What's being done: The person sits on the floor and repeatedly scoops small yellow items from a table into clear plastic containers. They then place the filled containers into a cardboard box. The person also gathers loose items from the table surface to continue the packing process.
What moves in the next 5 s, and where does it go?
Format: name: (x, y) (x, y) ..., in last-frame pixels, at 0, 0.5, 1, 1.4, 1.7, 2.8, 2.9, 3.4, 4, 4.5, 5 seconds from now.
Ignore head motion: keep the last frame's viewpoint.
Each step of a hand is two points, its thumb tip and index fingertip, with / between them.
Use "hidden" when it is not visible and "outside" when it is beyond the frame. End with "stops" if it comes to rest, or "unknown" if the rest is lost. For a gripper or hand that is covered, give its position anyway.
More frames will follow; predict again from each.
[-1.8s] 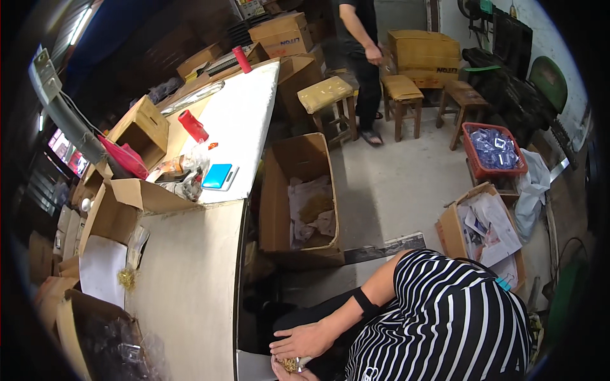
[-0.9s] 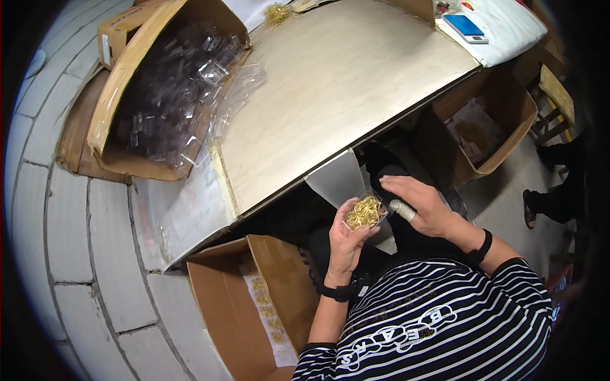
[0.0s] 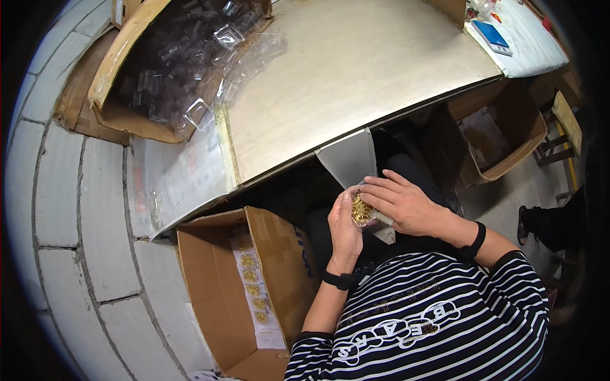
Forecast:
clear plastic container of gold pins: (361, 208) (361, 200) (362, 203) (349, 201) (336, 211) (219, 287) (224, 306) (292, 325) hidden hidden hidden
tangled clump of gold pins: outside outside outside outside outside outside outside outside outside outside (297, 9)
left hand: (345, 195)/(359, 188) (339, 201)/(351, 185) (360, 219)/(353, 188) (347, 207)/(345, 188) (330, 212)/(329, 192) (197, 295)/(209, 280) (206, 312)/(214, 302) (282, 327)/(282, 325) (233, 299)/(230, 297) (246, 177)/(237, 153) (251, 178)/(240, 153)
right hand: (382, 215)/(363, 195) (401, 176)/(392, 165) (383, 189)/(385, 188) (375, 221)/(352, 197) (361, 224)/(340, 200) (283, 205)/(246, 187) (320, 174)/(294, 152) (365, 155)/(348, 140) (353, 103)/(338, 92) (330, 5)/outside (309, 17)/(307, 13)

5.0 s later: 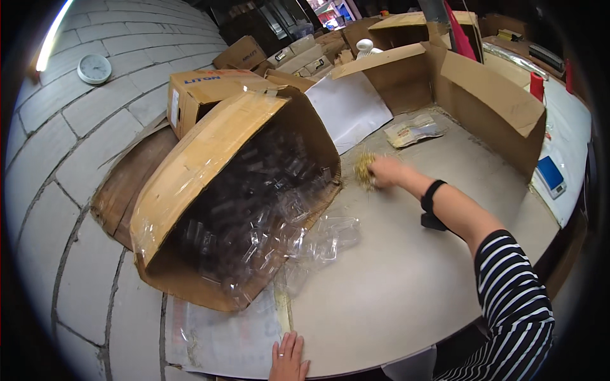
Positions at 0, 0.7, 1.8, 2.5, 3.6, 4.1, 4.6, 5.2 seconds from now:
tangled clump of gold pins: (365, 170) (404, 275) (429, 240) (425, 223) (460, 145) (452, 138) (363, 205) (400, 165)
left hand: (309, 361)/(300, 339) (308, 347)/(300, 327) (319, 337)/(312, 320) (321, 286)/(318, 269) (290, 334)/(269, 321) (291, 333)/(270, 320) unknown
right hand: (378, 181)/(376, 174) (432, 258)/(429, 242) (445, 224)/(444, 212) (440, 216)/(437, 217) (472, 139)/(465, 136) (458, 142)/(449, 139) (359, 211)/(358, 200) (400, 163)/(395, 158)

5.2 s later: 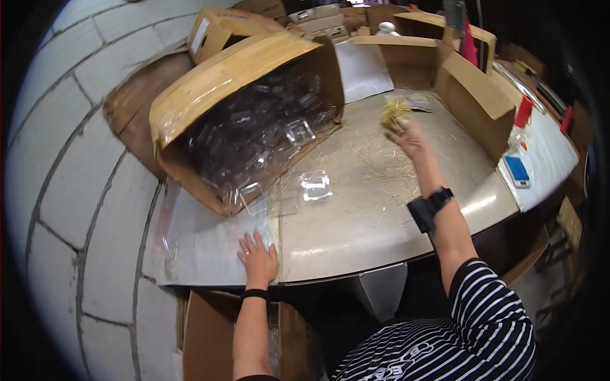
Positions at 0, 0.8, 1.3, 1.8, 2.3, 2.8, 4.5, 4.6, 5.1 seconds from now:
clear plastic container: (315, 185) (315, 185) (315, 185) (315, 185) (315, 185) (321, 186) (380, 324) stops
tangled clump of gold pins: (396, 114) (399, 131) (360, 117) (374, 126) (398, 196) (398, 196) (401, 204) (401, 206) (384, 189)
right hand: (395, 114)/(392, 111) (406, 130)/(400, 131) (368, 128)/(354, 123) (380, 124)/(370, 117) (417, 181)/(402, 161) (402, 187)/(398, 176) (413, 202)/(412, 196) (410, 198)/(410, 191) (395, 179)/(394, 182)

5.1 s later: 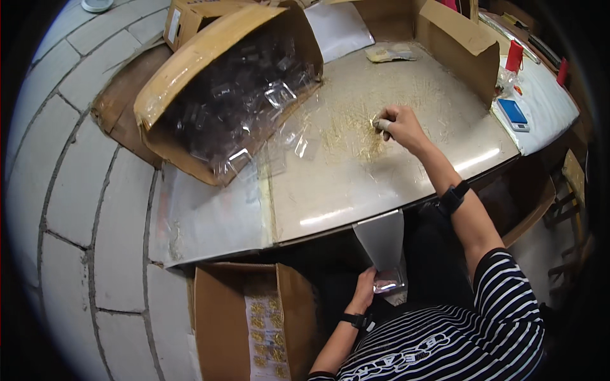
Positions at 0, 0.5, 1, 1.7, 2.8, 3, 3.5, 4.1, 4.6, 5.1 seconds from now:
tangled clump of gold pins: (372, 136) (376, 145) (379, 167) (383, 200) (388, 266) (392, 274) (389, 275) (390, 276) (384, 287) hidden
right hand: (380, 125)/(380, 128) (383, 132)/(383, 135) (388, 153)/(388, 156) (401, 223)/(391, 212) (426, 257)/(413, 249) (430, 262)/(418, 256) (426, 260)/(415, 253) (398, 264)/(388, 247) (415, 276)/(407, 267) (393, 283)/(382, 268)

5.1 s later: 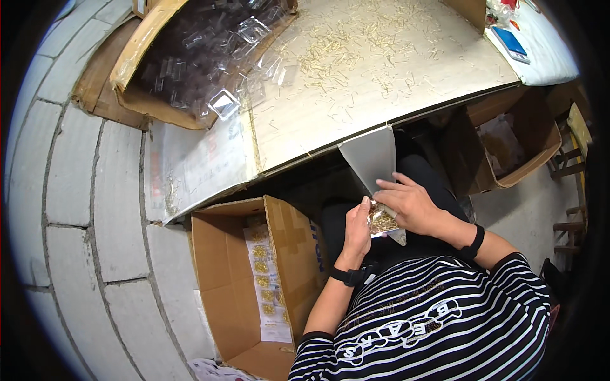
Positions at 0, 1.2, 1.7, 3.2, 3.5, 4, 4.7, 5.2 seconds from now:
clear plastic container: (383, 220) (388, 212) (384, 209) (372, 209) (374, 211) (371, 211) (379, 212) (377, 207)
left hand: (364, 198)/(381, 203) (369, 200)/(382, 197) (365, 198)/(378, 194) (353, 196)/(370, 192) (356, 199)/(366, 192) (352, 200)/(368, 196) (365, 203)/(373, 198) (361, 201)/(369, 195)
right hand: (389, 211)/(375, 194) (399, 189)/(395, 184) (396, 188)/(393, 181) (388, 223)/(372, 200) (386, 222)/(369, 202) (389, 214)/(378, 198) (399, 207)/(395, 201) (401, 203)/(400, 198)

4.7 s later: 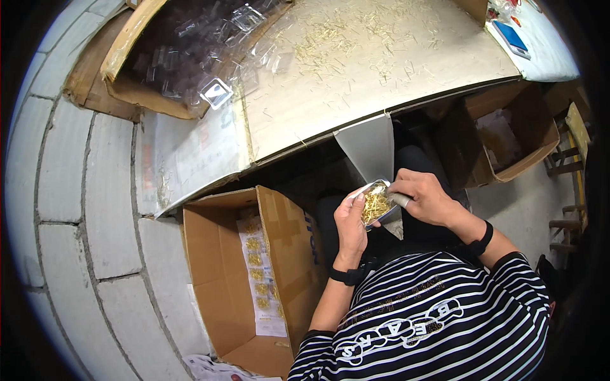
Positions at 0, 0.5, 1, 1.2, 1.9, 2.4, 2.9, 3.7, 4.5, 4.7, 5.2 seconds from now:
clear plastic container: (376, 203) (374, 199) (375, 202) (371, 198) (369, 202) (365, 196) (362, 188) (376, 215) (372, 200) (361, 199) (338, 199)
left hand: (361, 194)/(370, 188) (357, 192)/(365, 186) (360, 193)/(369, 187) (353, 190)/(368, 186) (350, 193)/(362, 183) (358, 210)/(358, 179) (365, 201)/(354, 178) (353, 192)/(372, 189) (359, 192)/(363, 184) (343, 190)/(356, 182) (304, 200)/(327, 188)
right hand: (396, 199)/(393, 192) (399, 194)/(398, 189) (398, 202)/(392, 194) (388, 202)/(385, 186) (383, 217)/(363, 197) (384, 209)/(366, 190) (382, 198)/(371, 180) (382, 194)/(383, 195) (382, 185)/(378, 181) (382, 204)/(364, 184) (371, 199)/(354, 177)

